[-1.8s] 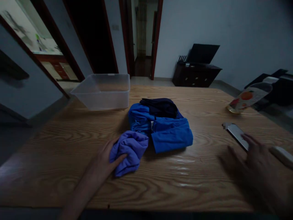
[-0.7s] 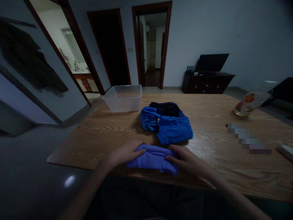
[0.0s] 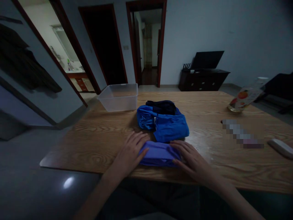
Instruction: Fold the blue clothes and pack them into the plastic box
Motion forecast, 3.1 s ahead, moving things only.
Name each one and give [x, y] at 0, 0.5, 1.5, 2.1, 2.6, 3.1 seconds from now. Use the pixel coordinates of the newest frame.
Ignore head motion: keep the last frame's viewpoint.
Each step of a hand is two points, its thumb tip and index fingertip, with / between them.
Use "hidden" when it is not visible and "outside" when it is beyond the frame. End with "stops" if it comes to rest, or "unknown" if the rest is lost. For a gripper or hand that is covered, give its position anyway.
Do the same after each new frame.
lavender garment: [159, 154] [158, 155] [177, 163] [157, 148] [168, 152] [176, 151]
left hand: [149, 150]/[150, 140] [155, 169]/[159, 148] [178, 164]/[169, 158] unknown
right hand: [174, 159]/[169, 147] [177, 158]/[170, 149] [180, 133]/[177, 126] [181, 150]/[177, 141] [180, 171]/[175, 160] [180, 164]/[178, 147]

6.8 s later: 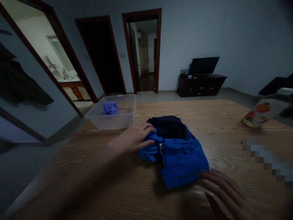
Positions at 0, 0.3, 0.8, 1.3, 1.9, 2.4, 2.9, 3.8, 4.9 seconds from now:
blue shirt with white print: [184, 161] [186, 164] [195, 189] [186, 205] [185, 209] outside outside [165, 219] outside
left hand: [154, 140]/[155, 131] [184, 180]/[175, 146] [176, 205]/[186, 188] [159, 207]/[165, 206] outside/[179, 197] outside/[191, 189] [192, 214]/[189, 191] outside outside

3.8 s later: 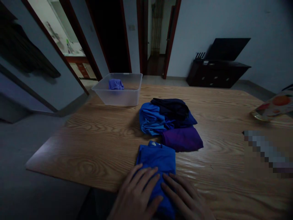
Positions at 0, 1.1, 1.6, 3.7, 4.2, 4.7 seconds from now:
blue shirt with white print: [157, 174] [135, 182] [135, 181] [115, 85] [113, 80] [133, 104]
left hand: [158, 188]/[160, 175] [107, 205]/[131, 187] [125, 189]/[127, 177] [119, 83]/[118, 84] [113, 81]/[113, 76] [130, 95]/[134, 92]
right hand: [170, 206]/[160, 186] [150, 200]/[139, 184] [147, 184]/[144, 175] unknown

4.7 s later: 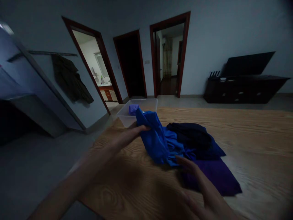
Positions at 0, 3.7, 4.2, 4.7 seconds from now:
blue shirt with white print: [152, 136] [133, 109] [133, 109] [135, 109]
left hand: [149, 127]/[151, 122] [137, 111]/[137, 110] [134, 106]/[130, 106] [174, 149]/[173, 134]

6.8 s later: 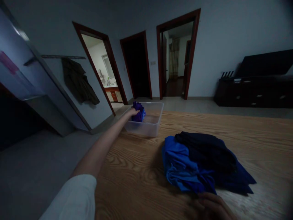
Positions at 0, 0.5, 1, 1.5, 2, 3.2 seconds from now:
dark purple garment: [146, 135] [133, 119] [134, 122] stops
plain blue garment: [176, 155] [176, 155] [176, 155] [176, 155] [178, 156] outside

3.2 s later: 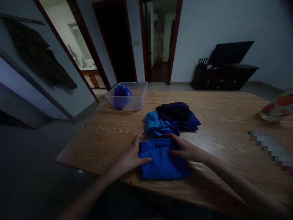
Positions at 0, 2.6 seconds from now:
plain blue garment: [162, 159] [124, 97]
clear plastic box: [129, 97] [135, 102]
left hand: [152, 161]/[145, 133] [117, 99]/[113, 88]
right hand: [169, 153]/[163, 137] [127, 104]/[130, 107]

